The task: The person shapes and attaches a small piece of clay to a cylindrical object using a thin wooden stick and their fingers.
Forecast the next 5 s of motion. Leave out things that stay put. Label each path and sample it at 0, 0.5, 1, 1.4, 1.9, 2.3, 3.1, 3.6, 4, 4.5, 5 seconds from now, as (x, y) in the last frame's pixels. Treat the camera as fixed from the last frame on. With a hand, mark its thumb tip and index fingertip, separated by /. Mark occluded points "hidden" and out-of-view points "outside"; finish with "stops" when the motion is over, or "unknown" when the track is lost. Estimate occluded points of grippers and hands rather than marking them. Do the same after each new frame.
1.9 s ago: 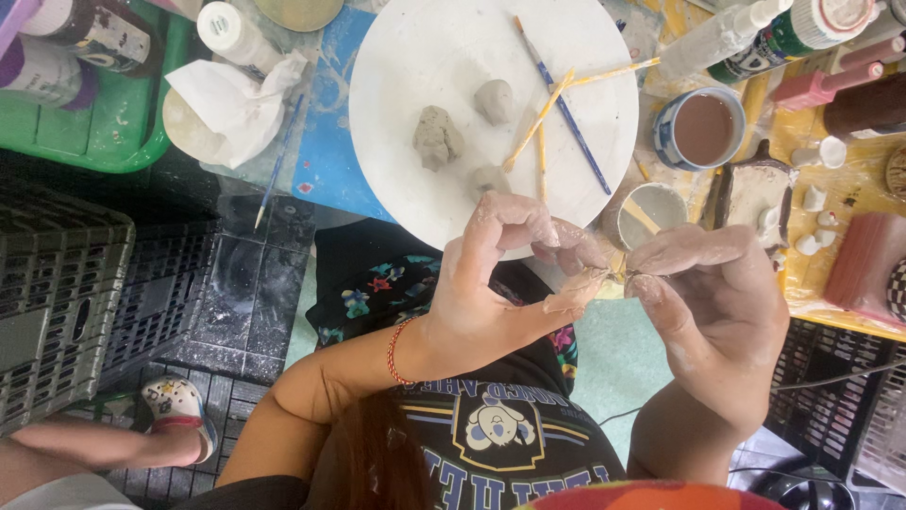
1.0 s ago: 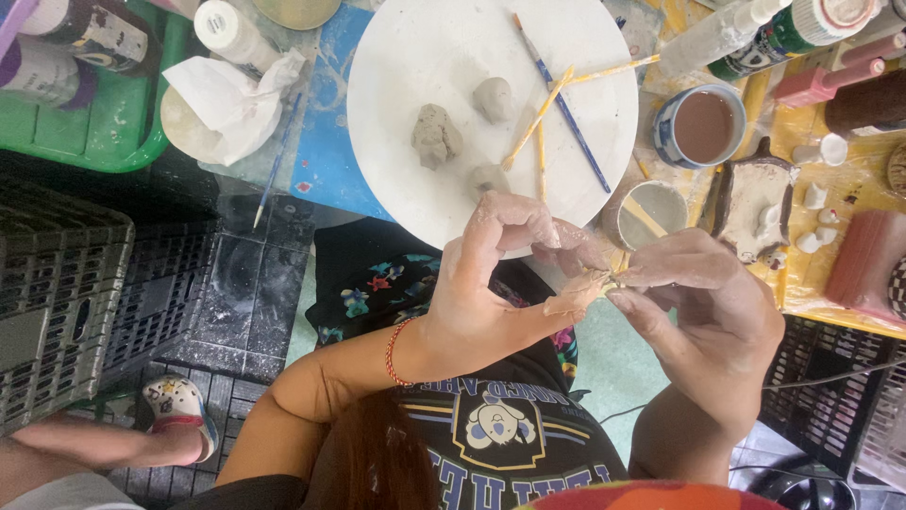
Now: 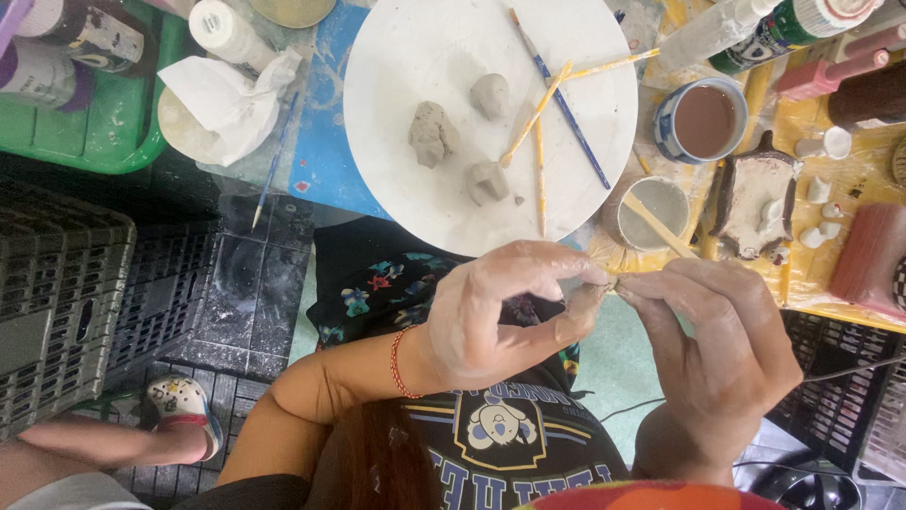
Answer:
left hand: (597, 297)/(554, 260) (597, 325)/(554, 305) (605, 306)/(555, 280) (603, 320)/(556, 286) (599, 314)/(539, 301) (599, 311)/(534, 299) (595, 290)/(524, 258) (602, 302)/(535, 268) (600, 298)/(532, 263) (599, 288)/(537, 248) (602, 297)/(535, 255)
right hand: (615, 282)/(651, 279) (623, 288)/(659, 289) (615, 293)/(650, 291) (635, 283)/(646, 288) (634, 279)/(648, 284) (621, 285)/(648, 292) (643, 297)/(675, 300) (640, 297)/(680, 294) (637, 290)/(653, 296) (644, 295)/(667, 295) (636, 279)/(663, 283)

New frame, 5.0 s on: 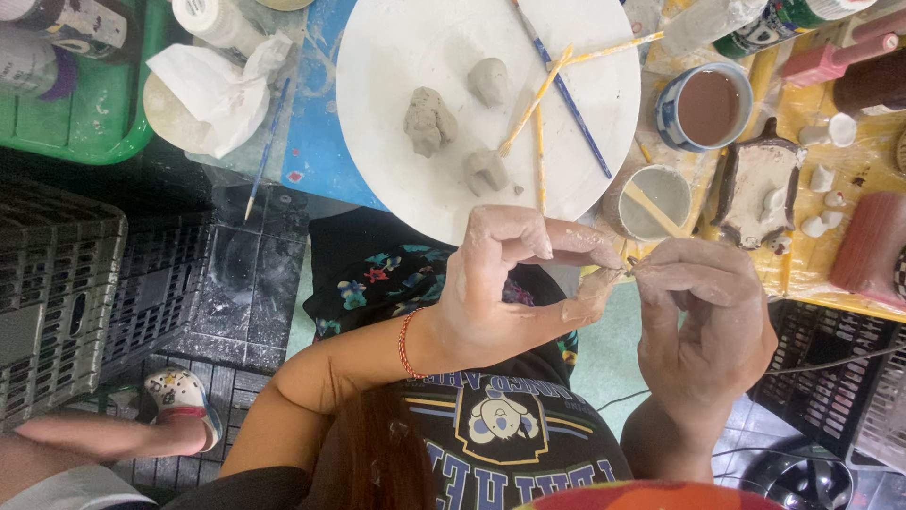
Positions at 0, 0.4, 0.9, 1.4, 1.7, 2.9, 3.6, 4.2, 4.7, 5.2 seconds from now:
left hand: (607, 285)/(538, 242) (601, 288)/(537, 236) (590, 284)/(531, 219) (591, 278)/(540, 212) (595, 274)/(531, 227) (605, 294)/(612, 263) (604, 299)/(620, 273) (610, 293)/(615, 278) (597, 322)/(604, 313) (586, 307)/(589, 307)
right hand: (641, 267)/(669, 271) (635, 258)/(663, 264) (628, 254)/(655, 263) (616, 266)/(655, 275) (614, 260)/(657, 262) (622, 284)/(670, 284) (625, 286)/(646, 281) (628, 287)/(630, 277) (621, 312)/(613, 303) (621, 307)/(608, 300)

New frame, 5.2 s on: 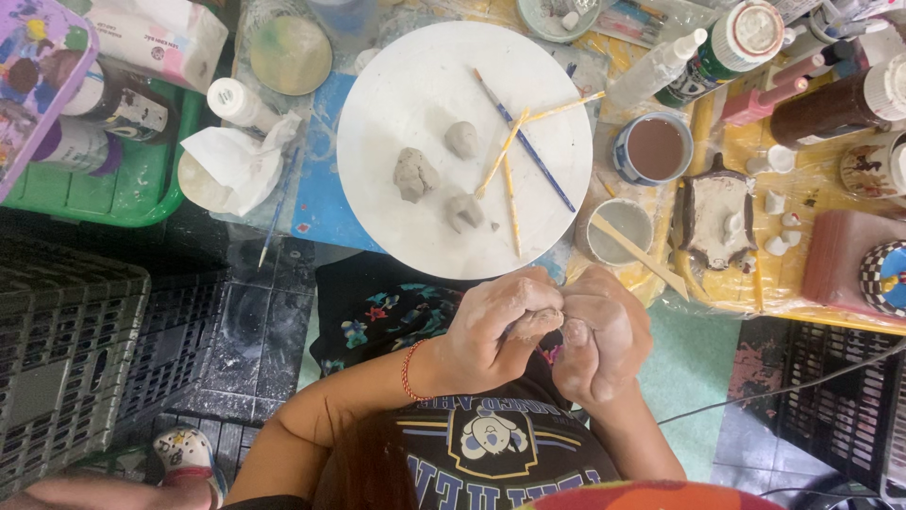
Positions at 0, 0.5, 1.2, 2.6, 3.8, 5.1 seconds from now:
left hand: (551, 315)/(550, 313) (546, 315)/(546, 314) (574, 342)/(570, 336) (557, 334)/(570, 312) (562, 324)/(562, 314) (542, 309)/(533, 334)
right hand: (576, 310)/(567, 307) (566, 313)/(563, 311) (576, 336)/(570, 338) (586, 304)/(586, 318) (590, 309)/(576, 314) (570, 320)/(601, 303)

